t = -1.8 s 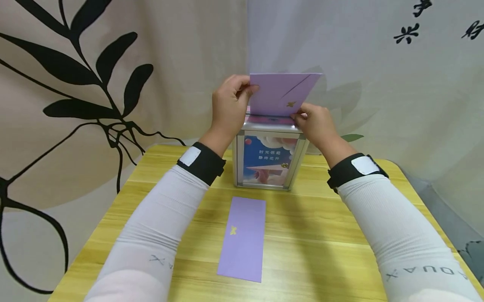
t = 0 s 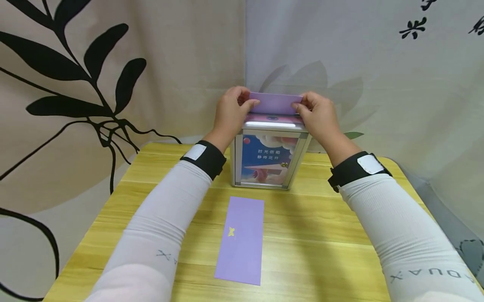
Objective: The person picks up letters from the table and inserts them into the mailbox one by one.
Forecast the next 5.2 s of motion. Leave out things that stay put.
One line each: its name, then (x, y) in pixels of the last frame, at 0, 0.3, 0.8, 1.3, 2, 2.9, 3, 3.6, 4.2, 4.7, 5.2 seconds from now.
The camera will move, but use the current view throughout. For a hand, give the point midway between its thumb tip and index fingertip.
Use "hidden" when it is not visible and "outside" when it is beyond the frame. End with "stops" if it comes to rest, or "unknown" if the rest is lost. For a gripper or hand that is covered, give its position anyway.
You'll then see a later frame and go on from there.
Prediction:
left hand: (257, 98) (257, 98) (253, 104) (253, 107) (254, 117) (236, 153) (234, 172) (240, 216) (239, 217) (235, 217) (231, 215)
right hand: (296, 104) (297, 108) (296, 108) (296, 110) (298, 115) (303, 141) (302, 151) (295, 200) (301, 206) stops

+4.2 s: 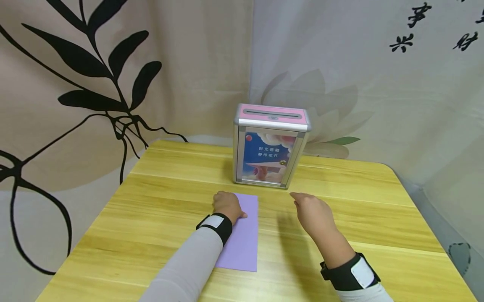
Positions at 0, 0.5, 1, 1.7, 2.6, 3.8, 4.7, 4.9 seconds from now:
purple envelope: (240, 231) (237, 231) (237, 235) (246, 214) (278, 138) (284, 92) stops
left hand: (238, 211) (235, 211) (231, 210) (234, 190) (256, 128) (258, 92) (257, 107) (257, 107)
right hand: (296, 200) (297, 200) (299, 203) (290, 201) (296, 151) (303, 99) (300, 107) (298, 109)

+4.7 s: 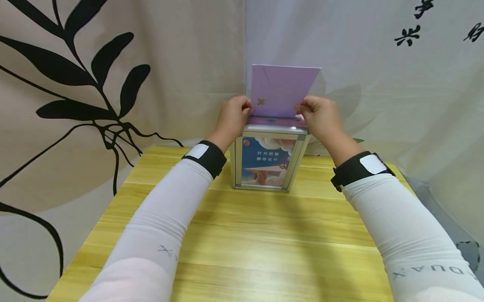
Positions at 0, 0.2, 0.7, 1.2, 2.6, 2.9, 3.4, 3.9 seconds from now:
purple envelope: (280, 92) (280, 92) (277, 97) (279, 99) (274, 110) (273, 110) (271, 112) (271, 114)
left hand: (253, 109) (253, 109) (252, 111) (253, 112) (259, 99) (257, 101) (254, 105) (253, 110)
right hand: (299, 108) (297, 110) (294, 112) (305, 95) (297, 112) (296, 112) (296, 108) (294, 112)

